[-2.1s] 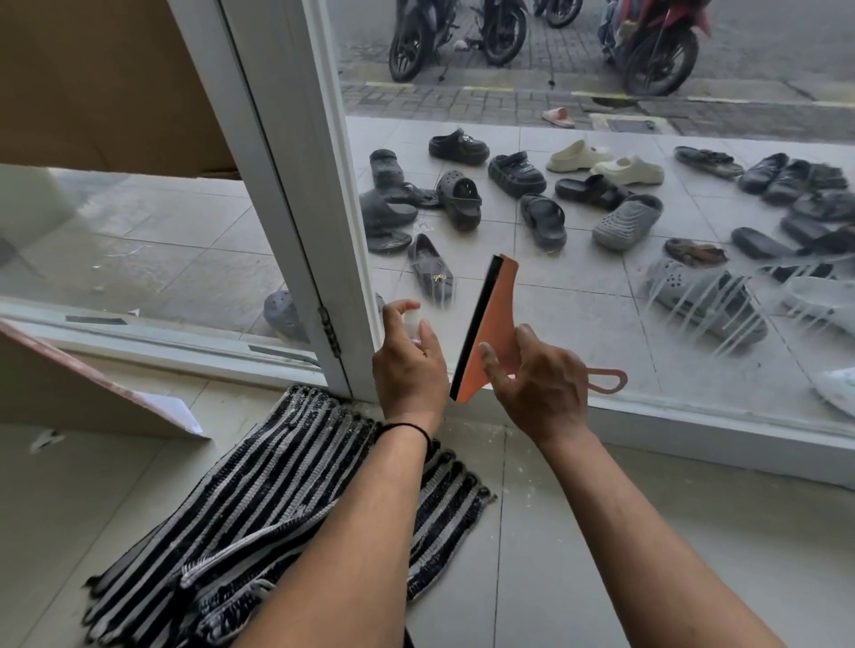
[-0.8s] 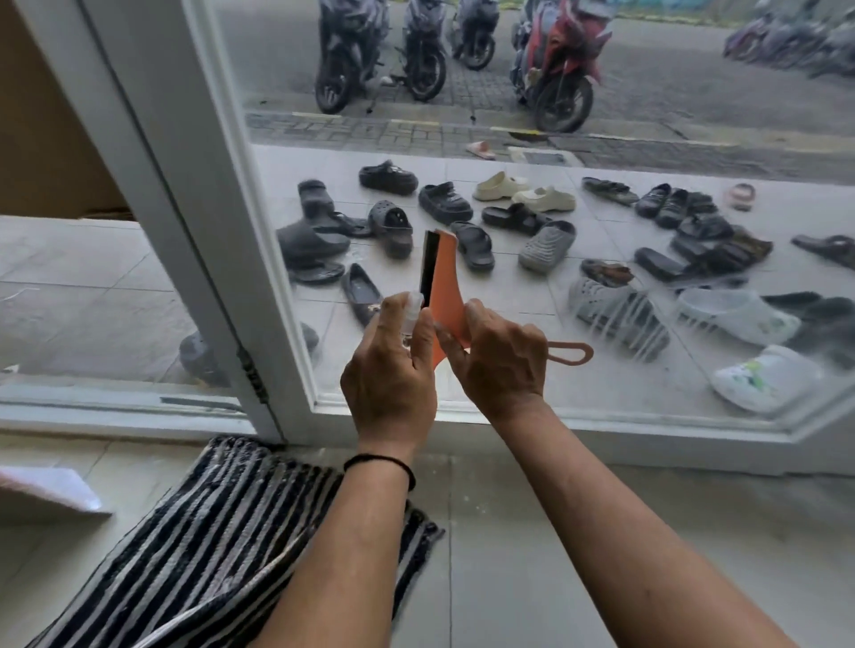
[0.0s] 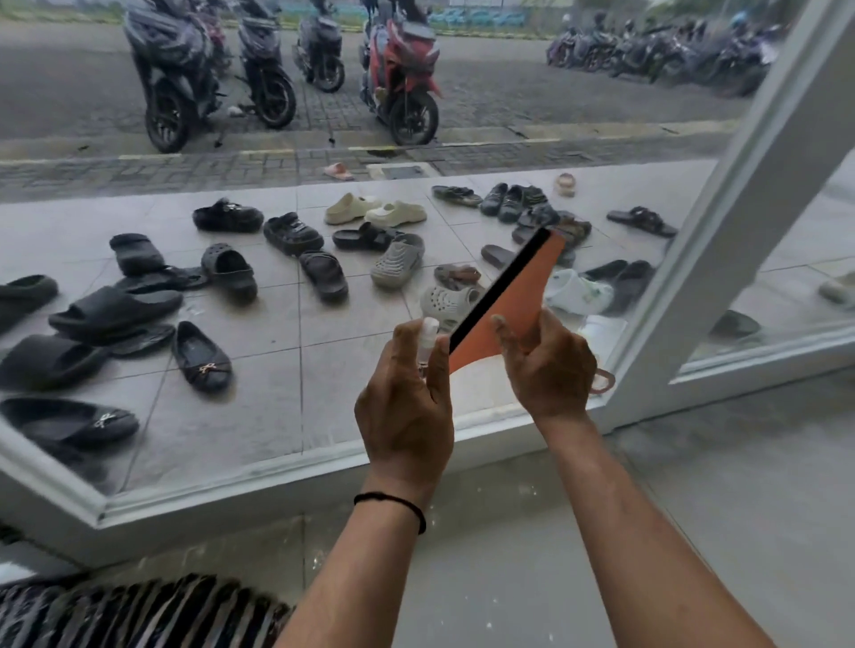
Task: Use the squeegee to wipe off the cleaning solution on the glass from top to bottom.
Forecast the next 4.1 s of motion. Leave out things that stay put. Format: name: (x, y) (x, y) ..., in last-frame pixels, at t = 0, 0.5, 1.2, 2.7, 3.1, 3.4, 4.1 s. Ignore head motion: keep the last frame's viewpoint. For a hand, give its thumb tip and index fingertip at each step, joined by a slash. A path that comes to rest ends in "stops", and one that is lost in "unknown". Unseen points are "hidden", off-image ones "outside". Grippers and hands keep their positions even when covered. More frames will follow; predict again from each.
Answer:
orange squeegee with black blade: (513, 302) (556, 325) (625, 336) (655, 330) (672, 307) (659, 298) (501, 352)
small clear spray bottle: (425, 353) (497, 345) hidden hidden (543, 369) (515, 359) (424, 393)
left hand: (437, 336)/(425, 331) (507, 340)/(502, 319) (578, 340)/(586, 286) (573, 394)/(583, 338) (568, 363)/(553, 344) (537, 355)/(515, 323) (437, 391)/(421, 363)
right hand: (496, 314)/(523, 331) (542, 331)/(554, 351) (614, 363)/(610, 375) (642, 348)/(634, 361) (651, 316)/(641, 335) (642, 311)/(621, 329) (497, 360)/(461, 393)

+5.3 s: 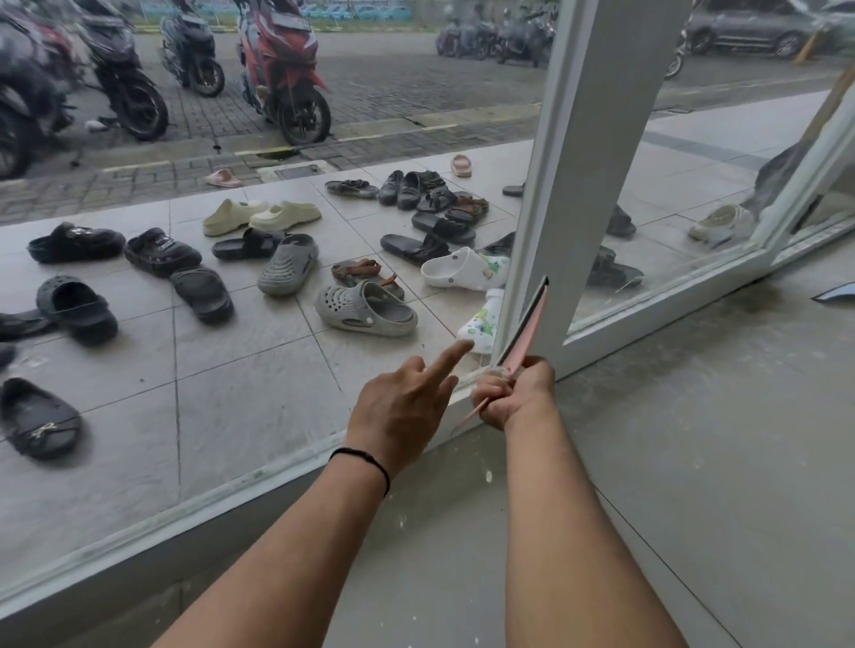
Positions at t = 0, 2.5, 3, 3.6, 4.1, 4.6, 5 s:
orange squeegee with black blade: (525, 335) outside outside outside outside outside outside
left hand: (452, 374)/(463, 328) outside outside outside outside outside outside
right hand: (508, 362)/(509, 374) outside outside outside outside/(36, 626) outside outside

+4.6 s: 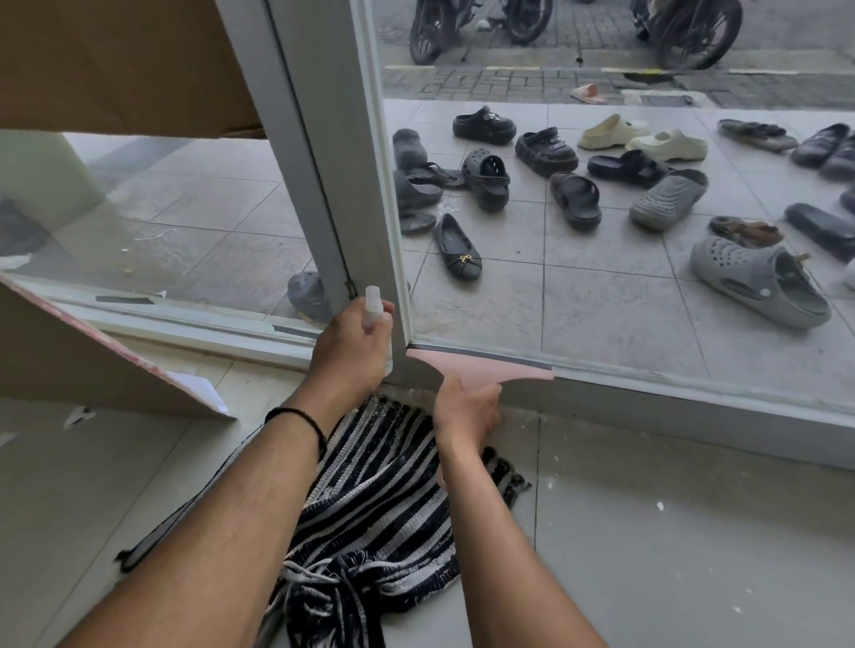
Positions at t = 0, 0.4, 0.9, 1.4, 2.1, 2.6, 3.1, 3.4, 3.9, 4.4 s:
orange squeegee with black blade: (477, 367) (439, 384) (339, 340) (294, 271) (279, 346) (248, 340) (223, 346) (229, 356) (231, 359) (234, 361)
small clear spray bottle: (378, 326) (344, 320) (286, 304) (242, 306) (237, 347) (239, 353) (240, 370) (239, 372) stops
left hand: (380, 306)/(390, 309) (349, 316)/(350, 315) (288, 305)/(293, 312) (247, 303)/(251, 312) (241, 338)/(241, 359) (237, 355)/(243, 367) (226, 374)/(239, 382) (223, 373)/(232, 376) (234, 375)/(222, 365) (234, 381)/(226, 381)
right hand: (458, 382)/(475, 389) (413, 414)/(425, 408) (350, 378)/(350, 371) (324, 305)/(318, 295) (298, 333)/(293, 334) (267, 319)/(259, 322) (233, 312)/(231, 323) (223, 326)/(231, 335) (212, 338)/(232, 338) (211, 332)/(219, 338)

